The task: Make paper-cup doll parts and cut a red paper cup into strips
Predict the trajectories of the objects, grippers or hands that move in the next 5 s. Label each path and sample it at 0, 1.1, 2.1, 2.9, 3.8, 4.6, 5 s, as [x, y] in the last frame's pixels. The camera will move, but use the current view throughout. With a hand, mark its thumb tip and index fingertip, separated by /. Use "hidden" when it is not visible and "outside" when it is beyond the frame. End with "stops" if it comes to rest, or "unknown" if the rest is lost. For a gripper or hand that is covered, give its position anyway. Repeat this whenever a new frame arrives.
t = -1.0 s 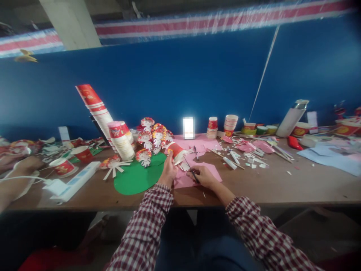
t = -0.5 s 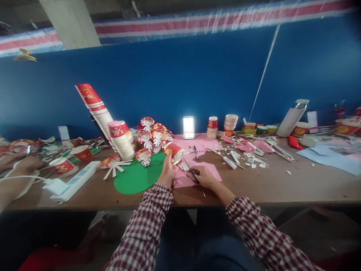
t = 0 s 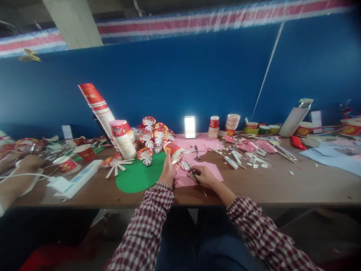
left hand: [168, 149]/[174, 149] [168, 150]/[175, 149] [167, 150]/[175, 149] [167, 150]/[175, 149] [167, 150]/[173, 148] [160, 150]/[165, 146] [168, 149]/[172, 147]
right hand: [187, 175]/[188, 175] [187, 176]/[188, 174] [187, 176]/[188, 174] [187, 176]/[187, 174] [189, 169]/[188, 163] [183, 175]/[183, 171] [183, 174]/[184, 172]

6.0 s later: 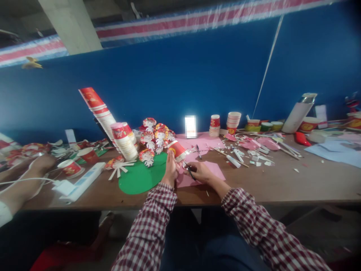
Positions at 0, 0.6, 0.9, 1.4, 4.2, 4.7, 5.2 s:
red and white paper cup: [178, 151] [178, 151] [178, 151] [178, 152] [184, 154] [178, 153] [172, 152]
left hand: [171, 150]/[175, 149] [173, 150]/[176, 148] [172, 150]/[175, 148] [172, 151]/[174, 147] [181, 153]/[177, 149] unknown

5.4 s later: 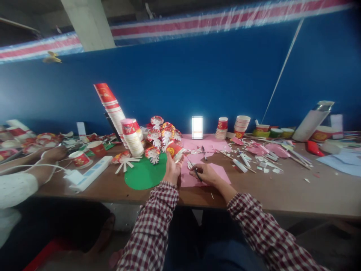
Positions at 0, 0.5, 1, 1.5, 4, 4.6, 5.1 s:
red and white paper cup: [175, 151] [178, 151] [182, 152] [182, 152] hidden [190, 154] [190, 154]

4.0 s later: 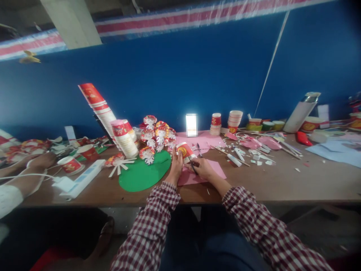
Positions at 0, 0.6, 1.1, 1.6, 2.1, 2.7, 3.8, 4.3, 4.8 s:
red and white paper cup: hidden [185, 152] [185, 152] [178, 150] [170, 150] [174, 149] hidden [177, 149] [178, 149]

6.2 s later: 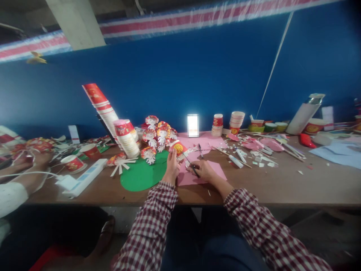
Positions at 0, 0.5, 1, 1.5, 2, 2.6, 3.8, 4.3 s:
red and white paper cup: [179, 149] [181, 149] [182, 149] [186, 150] [186, 152] [187, 151] [182, 149] [174, 149]
left hand: [176, 148]/[177, 150] [179, 149]/[179, 152] [180, 150]/[180, 152] [183, 150]/[182, 153] [184, 150]/[182, 153] [185, 151]/[184, 154] [179, 149]/[180, 152] [172, 147]/[174, 149]

